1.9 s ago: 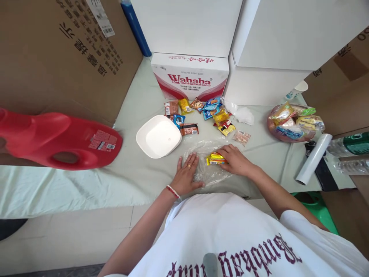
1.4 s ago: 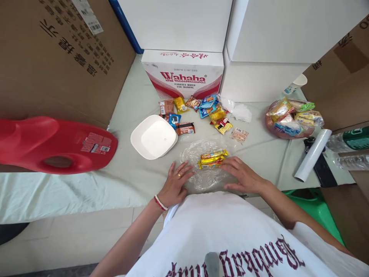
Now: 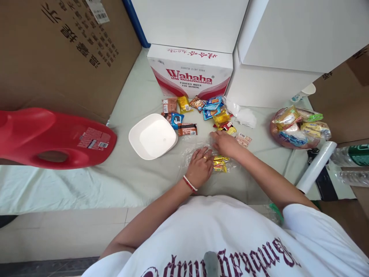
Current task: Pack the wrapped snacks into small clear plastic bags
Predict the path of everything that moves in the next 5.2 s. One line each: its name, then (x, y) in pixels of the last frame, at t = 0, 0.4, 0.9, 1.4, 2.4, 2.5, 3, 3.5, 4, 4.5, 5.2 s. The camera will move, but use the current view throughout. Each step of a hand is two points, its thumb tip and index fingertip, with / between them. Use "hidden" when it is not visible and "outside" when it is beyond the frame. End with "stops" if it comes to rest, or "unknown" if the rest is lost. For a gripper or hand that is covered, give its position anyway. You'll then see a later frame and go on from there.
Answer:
yellow snack bars: (219, 163) (217, 164) (208, 162) (213, 159) (209, 163) (205, 163) (216, 160) (269, 159) (293, 126) (298, 121) hidden
clear plastic wrap sheet: (208, 157) (204, 156) (198, 162) (214, 159) (205, 165) (201, 164) (221, 163) (285, 162) (299, 126) hidden hidden
pink bowl of wrapped snacks: (299, 129) (299, 129) (299, 129) (299, 129) (299, 129) (299, 129) (299, 129) (299, 129) (299, 129) (298, 126) (311, 102)
left hand: (213, 164)/(216, 158) (213, 164)/(213, 159) (180, 160)/(180, 151) (205, 164)/(209, 164) (204, 164)/(209, 158) (202, 160)/(201, 152) (211, 164)/(212, 161) (243, 188)/(255, 177) (205, 174)/(207, 169) (198, 175)/(199, 171) (197, 175)/(200, 172)
right hand: (216, 144)/(213, 137) (214, 151)/(212, 151) (213, 169)/(202, 167) (213, 171)/(206, 173) (212, 159)/(208, 160) (212, 159)/(208, 161) (219, 166)/(215, 167) (281, 164)/(281, 155) (303, 128)/(298, 126) (284, 141)/(286, 128) (296, 116)/(292, 111)

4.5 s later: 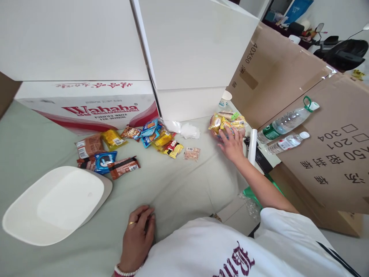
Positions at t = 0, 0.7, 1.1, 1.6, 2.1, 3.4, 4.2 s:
pink bowl of wrapped snacks: (227, 127) (231, 105) (228, 102) (227, 106) stops
clear plastic wrap sheet: (173, 126) (173, 126) (173, 126) (175, 127) (172, 152) (148, 201) (152, 203)
left hand: (153, 216)/(154, 210) (152, 216)/(155, 210) (150, 217)/(155, 211) (149, 218)/(155, 213) (144, 209)/(152, 208) (150, 203)/(152, 203) (152, 206)/(153, 204)
right hand: (224, 142)/(221, 131) (228, 117)/(224, 114) (228, 114)/(225, 112) (177, 123)/(179, 125) (179, 153)/(175, 150) (150, 205)/(155, 204) (154, 205)/(158, 204)

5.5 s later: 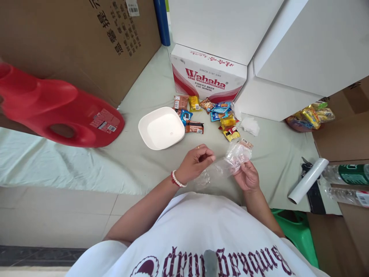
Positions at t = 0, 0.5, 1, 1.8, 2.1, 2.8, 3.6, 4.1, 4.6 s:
clear plastic wrap sheet: (226, 165) (227, 162) (226, 175) (221, 164) (219, 162) (222, 168) (217, 156) (222, 155) (218, 162)
left hand: (216, 158)/(213, 162) (225, 155)/(222, 159) (223, 157)/(223, 159) (206, 148)/(204, 153) (210, 157)/(207, 162) (198, 144)/(202, 153) (208, 166)/(209, 150) (191, 163)/(203, 163) (190, 157)/(183, 150)
right hand: (242, 163)/(240, 156) (238, 164)/(234, 158) (225, 158)/(226, 156) (231, 151)/(232, 155) (231, 154)/(231, 151) (235, 159)/(235, 159) (238, 155)/(240, 156) (243, 157)/(244, 159) (240, 159)/(241, 159)

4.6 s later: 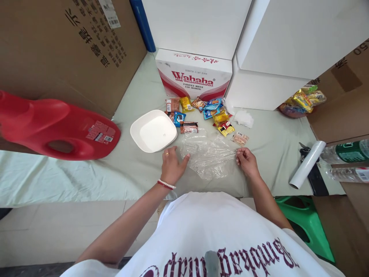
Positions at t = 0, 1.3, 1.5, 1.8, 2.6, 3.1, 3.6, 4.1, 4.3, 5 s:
clear plastic wrap sheet: (209, 156) (205, 161) (203, 161) (209, 158) (207, 155) stops
left hand: (187, 156)/(180, 150) (185, 169)/(175, 172) (169, 172)/(162, 172) (196, 160)/(196, 155) (197, 159)/(192, 144) unknown
right hand: (237, 151)/(238, 151) (233, 153)/(234, 154) (233, 154)/(233, 155) (234, 154)/(235, 154) (231, 163)/(234, 152) (228, 180)/(224, 168) (237, 176)/(231, 171) (226, 141)/(224, 137) (218, 112)/(220, 106) (208, 116)/(208, 109)

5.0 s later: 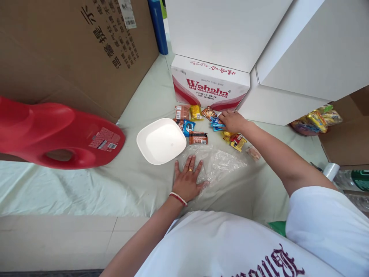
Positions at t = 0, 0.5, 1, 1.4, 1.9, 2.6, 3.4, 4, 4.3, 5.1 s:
clear plastic wrap sheet: (218, 165) (218, 165) (218, 165) (218, 165) (218, 165) (218, 165) (219, 176) (215, 173) (215, 170) (209, 171)
light blue snack packets: (218, 124) (212, 115) (226, 174) (259, 188) (209, 176) (211, 177) (213, 177) (213, 177) (213, 177) (208, 169)
left hand: (208, 182)/(202, 161) (210, 188)/(203, 162) (209, 186)/(199, 160) (209, 186)/(199, 160) (210, 188)/(204, 162) (208, 185)/(197, 159) (191, 191)/(192, 193) (195, 172)/(194, 160) (198, 165)/(187, 152) (188, 167)/(190, 165)
right hand: (219, 127)/(219, 119) (214, 121)/(213, 119) (227, 176)/(227, 178) (259, 191)/(251, 190) (211, 181)/(205, 173) (214, 177)/(206, 168) (236, 191)/(231, 192) (218, 160)/(206, 152) (208, 151)/(207, 150) (209, 178)/(202, 176)

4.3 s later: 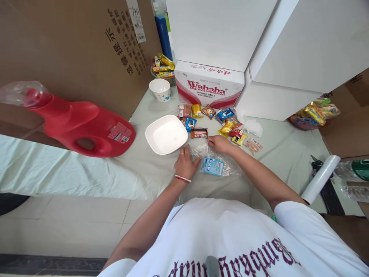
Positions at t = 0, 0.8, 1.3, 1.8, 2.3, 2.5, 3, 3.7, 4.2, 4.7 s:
clear plastic wrap sheet: (214, 161) (208, 161) (220, 160) (215, 161) (218, 159) (220, 159) (160, 132) (232, 154) (275, 124) (271, 124)
light blue snack packets: (213, 166) (207, 160) (213, 159) (214, 161) (219, 159) (221, 159) (160, 132) (232, 155) (275, 124) (271, 124)
white square dish: (166, 135) (166, 135) (166, 135) (166, 135) (166, 135) (166, 135) (168, 137) (237, 160) (279, 128) (275, 127)
left hand: (198, 156)/(189, 145) (190, 158)/(191, 157) (210, 161)/(215, 161) (210, 161)/(203, 152) (217, 178)/(214, 157) (198, 167)/(196, 159) (163, 152)/(163, 152) (216, 173)/(215, 166) (173, 181)/(174, 178) (171, 184)/(173, 182)
right hand: (208, 144)/(207, 144) (209, 168)/(203, 166) (214, 174)/(208, 174) (224, 157)/(224, 156) (215, 165)/(217, 156) (223, 159)/(223, 155) (168, 131)/(164, 123) (249, 182)/(242, 180) (283, 142)/(279, 140) (242, 113)/(241, 115)

